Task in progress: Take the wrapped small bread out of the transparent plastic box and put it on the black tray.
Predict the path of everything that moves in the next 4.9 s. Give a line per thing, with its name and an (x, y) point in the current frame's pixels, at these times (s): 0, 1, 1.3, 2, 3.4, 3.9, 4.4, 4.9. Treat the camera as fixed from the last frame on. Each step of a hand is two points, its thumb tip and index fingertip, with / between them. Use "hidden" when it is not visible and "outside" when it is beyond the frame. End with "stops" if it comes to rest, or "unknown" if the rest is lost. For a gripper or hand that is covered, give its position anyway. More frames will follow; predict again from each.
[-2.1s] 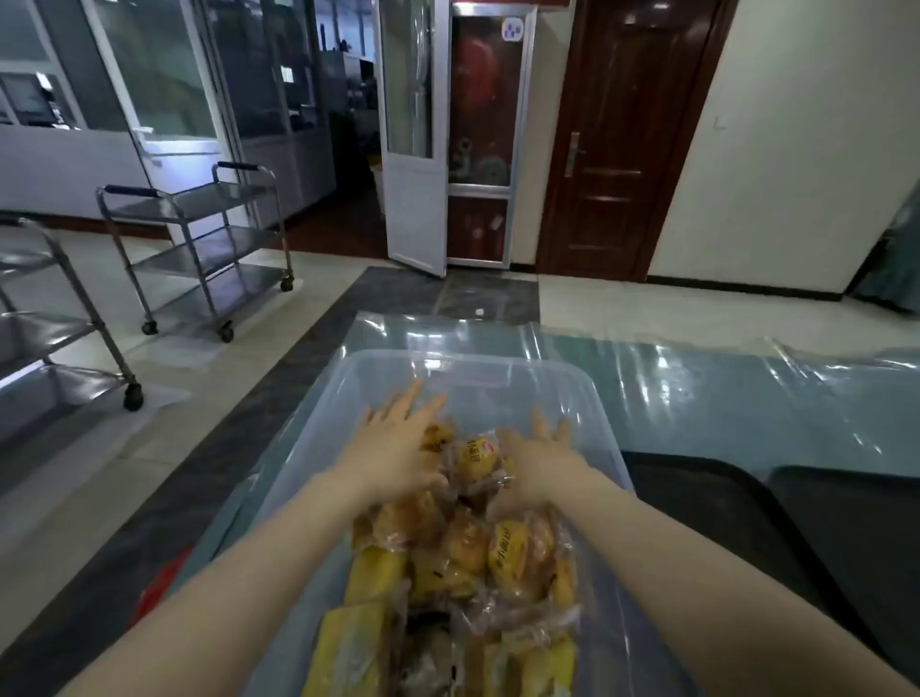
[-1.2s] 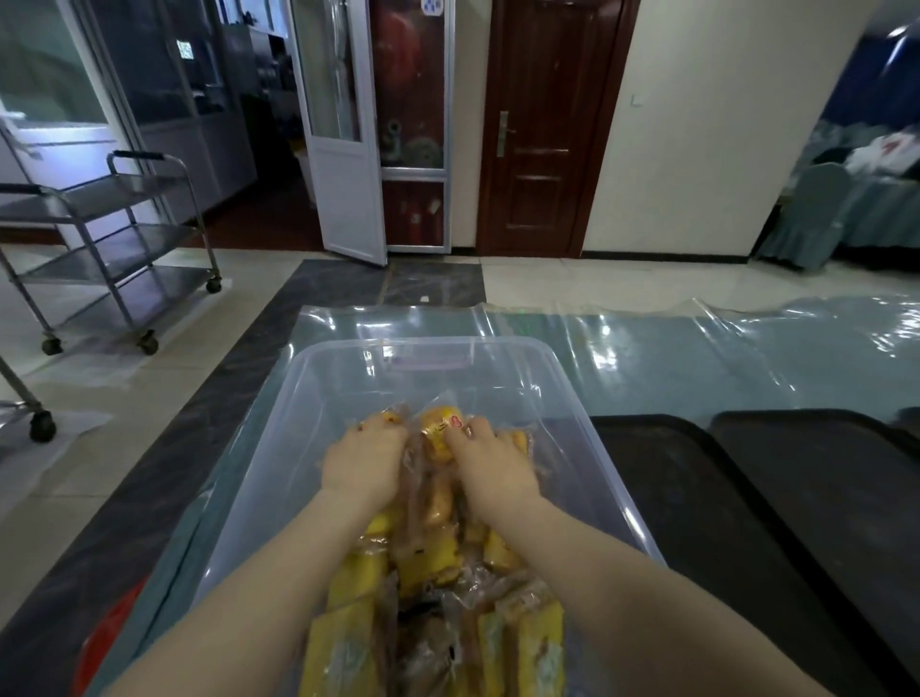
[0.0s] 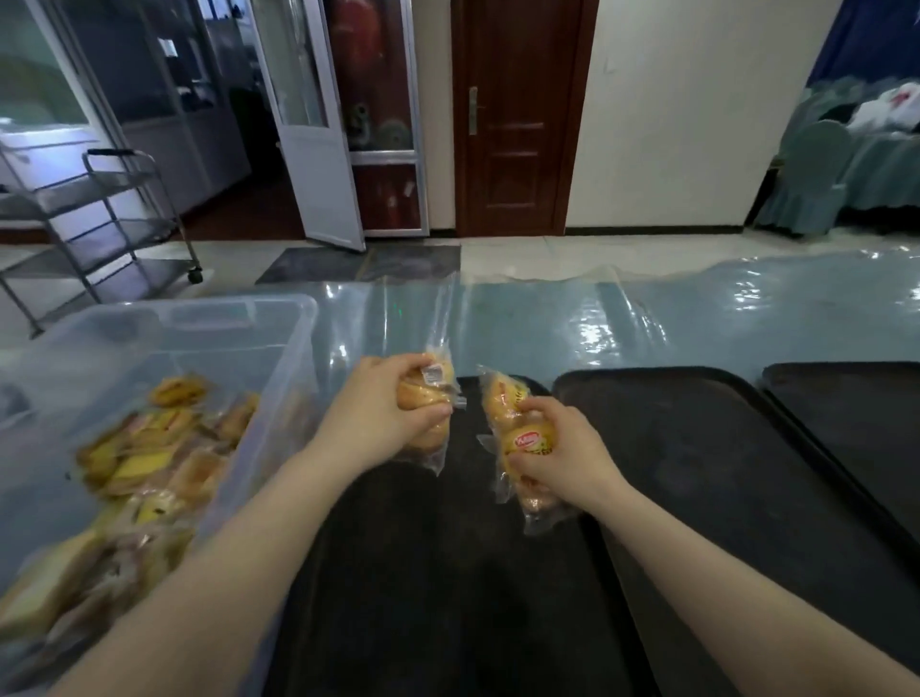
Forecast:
wrapped small bread, clear wrapper: (425, 407) (420, 551) stops
bunch of wrapped small breads with yellow labels: (520, 443) (509, 545) stops
bunch of wrapped small breads with barcode: hidden hidden hidden (181, 409) (214, 409) (170, 337) (352, 377) (447, 501)
bunch of wrapped small breads with yellow labels: hidden hidden hidden (189, 398) (224, 398) (150, 302) (387, 353) (508, 462)
left hand: (448, 407)/(434, 351) (434, 418)/(434, 367) (278, 390)/(285, 346) (145, 419)/(161, 365) (187, 437)/(191, 412) (110, 364)/(75, 327) (330, 398)/(320, 337) (456, 526)/(444, 444)
right hand: (509, 457)/(515, 400) (458, 429)/(453, 387) (349, 397)/(336, 360) (204, 403)/(210, 366) (241, 431)/(234, 411) (203, 332)/(175, 312) (399, 369)/(392, 357) (491, 489)/(488, 452)

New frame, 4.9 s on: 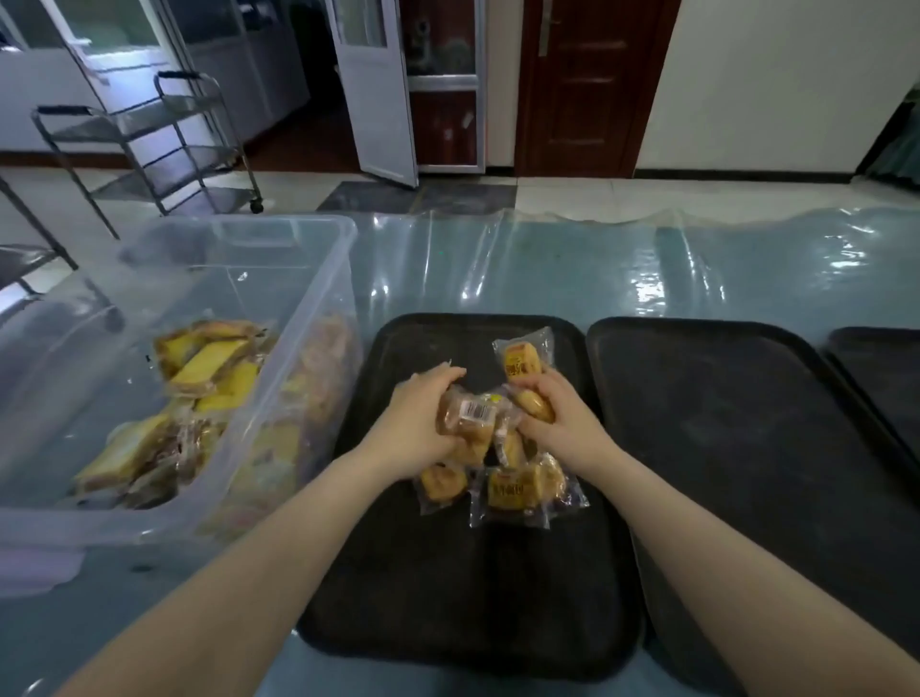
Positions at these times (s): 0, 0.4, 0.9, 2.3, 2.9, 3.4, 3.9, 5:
bunch of wrapped small breads with barcode: (467, 425) (449, 479) (449, 479) hidden hidden hidden hidden hidden
bunch of wrapped small breads with yellow labels: (523, 388) (494, 424) (433, 480) hidden hidden hidden hidden hidden
bunch of wrapped yellow cake slices: hidden hidden hidden (119, 371) (140, 366) (159, 342) (217, 359) (233, 341)
bunch of wrapped yellow cake slices: hidden hidden hidden (351, 447) (350, 400) (355, 342) stops
left hand: (467, 443)/(464, 368) (463, 432)/(457, 360) (317, 355)/(313, 277) (106, 454)/(177, 394) (143, 409)/(133, 386) (149, 291)/(140, 293) (245, 426)/(246, 337) (217, 348)/(242, 308)
right hand: (505, 413)/(506, 380) (502, 441)/(510, 435) (401, 393)/(388, 386) (248, 437)/(231, 409) (253, 385)/(242, 362) (239, 321)/(249, 301) (274, 300)/(297, 277) (285, 305)/(294, 290)

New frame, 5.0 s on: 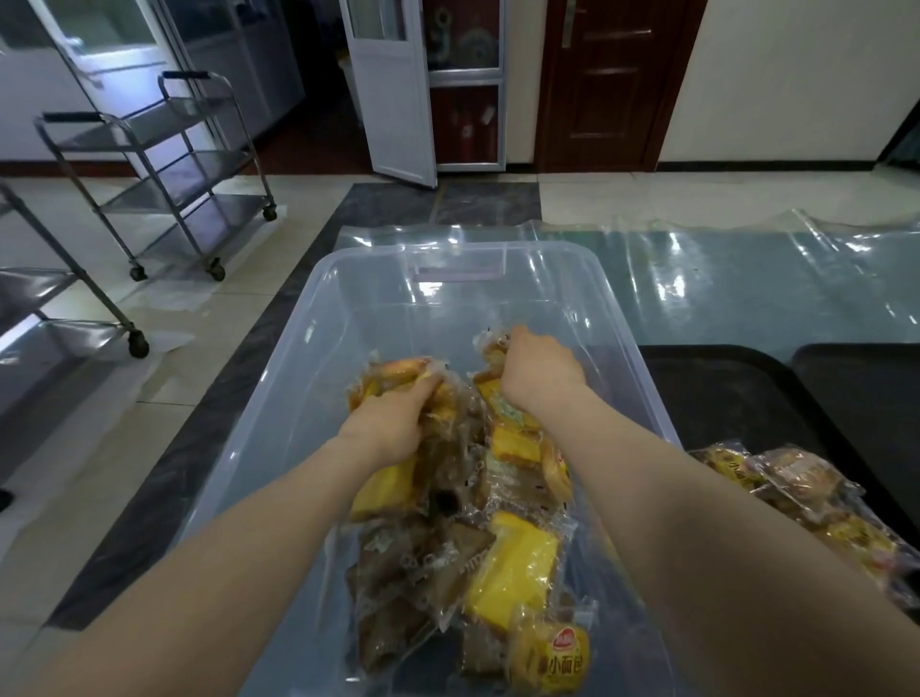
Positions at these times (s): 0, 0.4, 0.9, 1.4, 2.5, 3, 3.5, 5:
bunch of wrapped yellow cake slices: (414, 402) (406, 383) (453, 356) (853, 354) outside outside stops
bunch of wrapped yellow cake slices: (500, 385) (486, 367) (557, 329) outside outside outside stops
left hand: (419, 418)/(440, 365) (391, 366)/(402, 328) (435, 393)/(443, 344) outside outside outside (820, 644)/(899, 532) (316, 473)/(310, 391)
right hand: (524, 367)/(520, 345) (506, 347)/(509, 329) (560, 366)/(582, 307) outside outside outside (743, 556)/(730, 481) (513, 526)/(504, 526)

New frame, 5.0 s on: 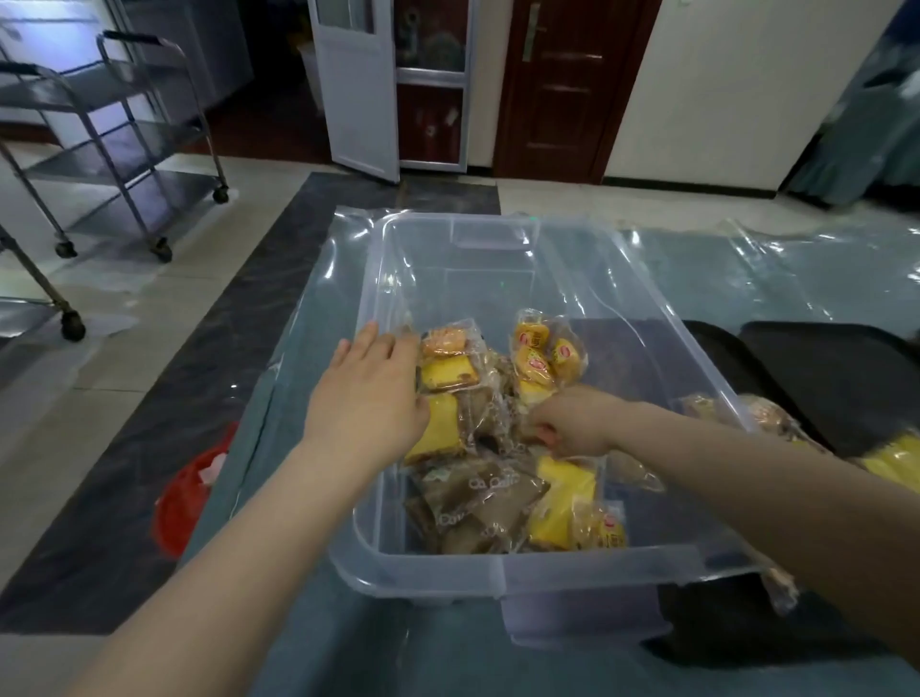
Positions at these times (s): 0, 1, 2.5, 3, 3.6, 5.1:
bunch of wrapped yellow cake slices: (443, 395) (448, 400) (467, 275) (590, 262) outside outside
pair of wrapped yellow cake slices: (561, 500) (540, 429) (554, 316) (656, 310) outside outside
left hand: (424, 384)/(412, 317) (439, 432)/(471, 370) (443, 270)/(445, 261) (554, 266)/(552, 244) (897, 322)/(891, 292) outside
right hand: (560, 444)/(556, 440) (503, 396)/(516, 361) (529, 277)/(528, 275) (642, 275)/(645, 270) outside outside

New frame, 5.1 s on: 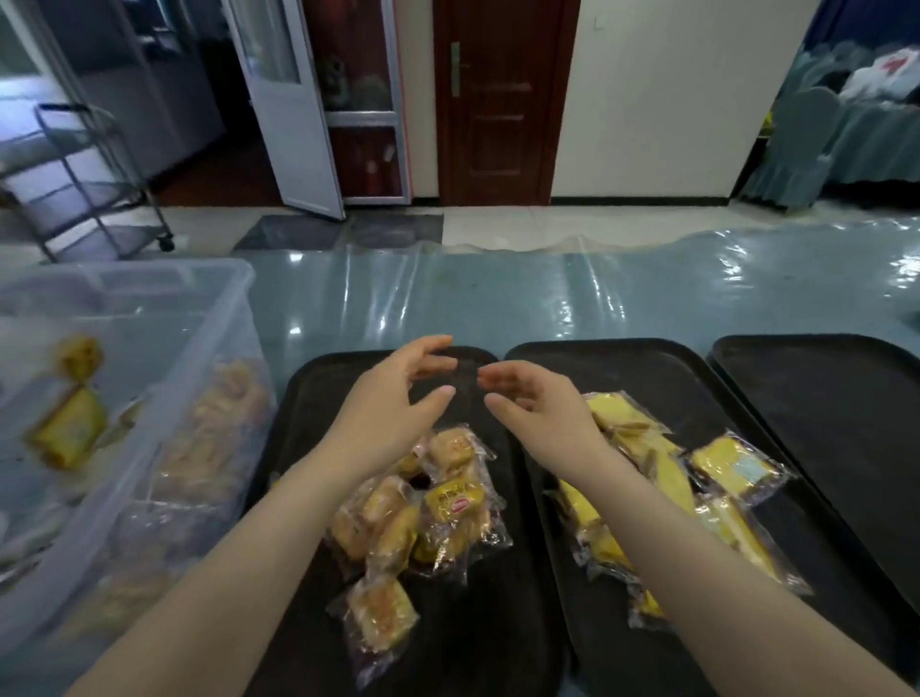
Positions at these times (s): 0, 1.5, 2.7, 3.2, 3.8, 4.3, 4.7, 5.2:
single wrapped yellow cake slice: (68, 427) hidden (58, 315) (79, 318) (78, 317) (1, 282) outside (363, 338)
bunch of wrapped brown cake slices: (38, 572) (38, 572) (38, 572) (19, 579) (19, 520) outside outside (479, 424)
left hand: (452, 385)/(453, 330) (64, 418)/(87, 373) (0, 359)/(45, 306) (8, 359)/(61, 309) (3, 362)/(55, 309) outside outside (341, 373)/(324, 280)
right hand: (483, 396)/(475, 371) (134, 410)/(143, 394) (57, 599)/(18, 525) (43, 645)/(4, 527) (75, 513)/(26, 506) (64, 456)/outside (64, 426)/(1, 377) (563, 461)/(502, 394)

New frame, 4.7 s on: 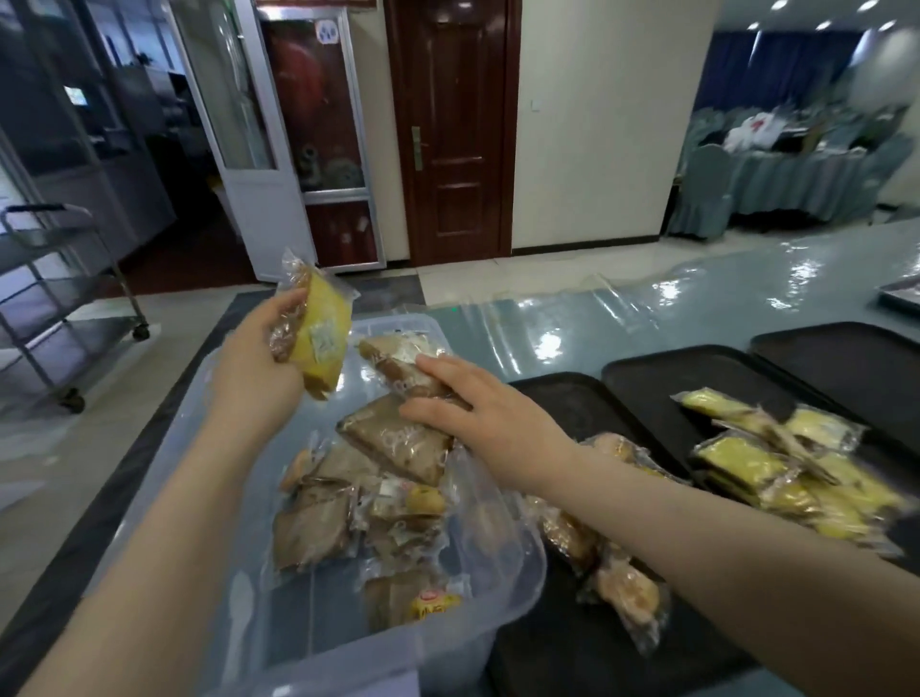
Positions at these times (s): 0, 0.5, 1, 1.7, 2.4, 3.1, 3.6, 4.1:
single wrapped yellow cake slice: (319, 331) (600, 350) (739, 405) (789, 414) (775, 419) (775, 419) hidden hidden
bunch of wrapped brown cake slices: (402, 410) (770, 380) (890, 393) outside outside hidden hidden hidden
left hand: (309, 358)/(303, 287) (635, 370)/(631, 301) (769, 412)/(774, 360) (836, 407)/(823, 384) (823, 451)/(809, 423) (616, 590)/(606, 533) (304, 518)/(312, 469) (226, 473)/(239, 429)
right hand: (450, 441)/(407, 406) (800, 409)/(758, 366) (914, 443)/(888, 396) (916, 443)/(897, 404) (852, 453)/(827, 426) (667, 528)/(654, 494) (430, 426)/(409, 405) (388, 488)/(378, 459)

